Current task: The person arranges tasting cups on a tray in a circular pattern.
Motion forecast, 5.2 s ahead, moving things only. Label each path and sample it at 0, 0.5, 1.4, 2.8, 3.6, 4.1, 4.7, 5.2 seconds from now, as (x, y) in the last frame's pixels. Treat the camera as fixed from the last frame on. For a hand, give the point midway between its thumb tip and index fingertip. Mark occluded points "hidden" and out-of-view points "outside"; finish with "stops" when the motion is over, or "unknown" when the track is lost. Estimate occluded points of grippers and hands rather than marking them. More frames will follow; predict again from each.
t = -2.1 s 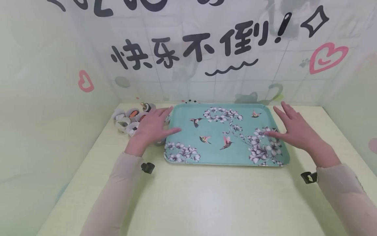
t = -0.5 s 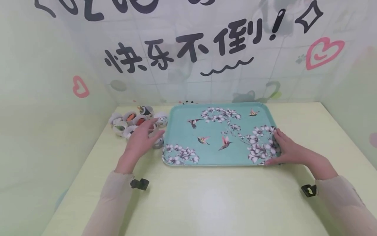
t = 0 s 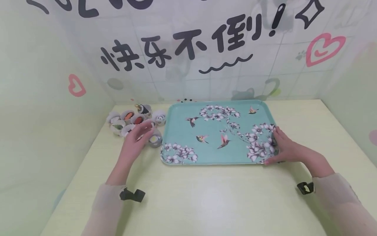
small cup with yellow sushi piece: (155, 139) (155, 139) (155, 139) (154, 137) (166, 125) (175, 120) (190, 112) (205, 106)
left hand: (148, 126) (142, 140) (140, 142) (147, 135) (160, 124) (169, 119) (186, 111) (199, 105)

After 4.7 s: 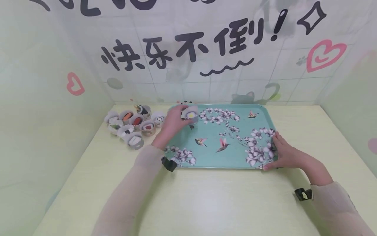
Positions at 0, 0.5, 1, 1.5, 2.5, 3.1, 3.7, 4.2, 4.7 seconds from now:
small cup with yellow sushi piece: (190, 115) (205, 109) (212, 106) (215, 107) stops
left hand: (185, 113) (199, 107) (207, 104) (209, 105) (211, 106) (210, 104) (209, 102) (209, 104) (211, 105)

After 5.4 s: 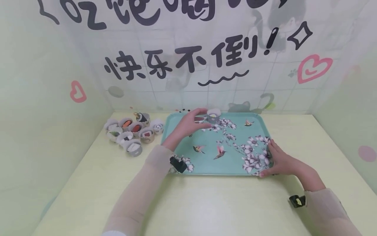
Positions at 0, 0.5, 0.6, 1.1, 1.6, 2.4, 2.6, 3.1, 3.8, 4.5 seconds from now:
left hand: (204, 117) (198, 122) (196, 123) (188, 130) (180, 135) (161, 139) (154, 139) (134, 141) (123, 147) (124, 149)

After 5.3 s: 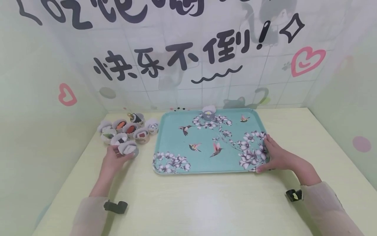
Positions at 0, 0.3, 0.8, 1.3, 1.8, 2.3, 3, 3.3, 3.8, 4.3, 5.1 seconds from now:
small cup with white sushi piece: (128, 149) (129, 150) (131, 151) (133, 148) (142, 143) (153, 138) (168, 133) (173, 131) (182, 128) (190, 125) (206, 124)
left hand: (122, 148) (123, 148) (124, 149) (127, 146) (134, 142) (146, 137) (162, 132) (167, 129) (175, 127) (184, 124) (200, 123)

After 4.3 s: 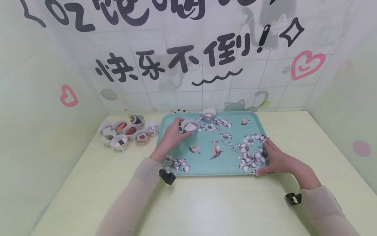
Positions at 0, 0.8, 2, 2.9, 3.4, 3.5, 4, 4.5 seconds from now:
small cup with white sushi piece: (190, 127) (206, 126) (220, 123) stops
left hand: (184, 126) (200, 125) (213, 122) (209, 123) (202, 124) (201, 124) (194, 125) (180, 124)

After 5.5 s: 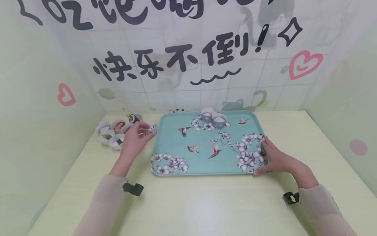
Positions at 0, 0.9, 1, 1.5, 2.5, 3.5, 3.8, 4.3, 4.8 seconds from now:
small cup with black-and-white rice ball: (117, 142) (117, 142) (117, 142) (117, 142) (121, 142) (124, 145) (127, 144) (133, 141) (147, 138)
left hand: (147, 130) (114, 135) (110, 136) (107, 142) (115, 142) (117, 143) (119, 143) (127, 139) (140, 138)

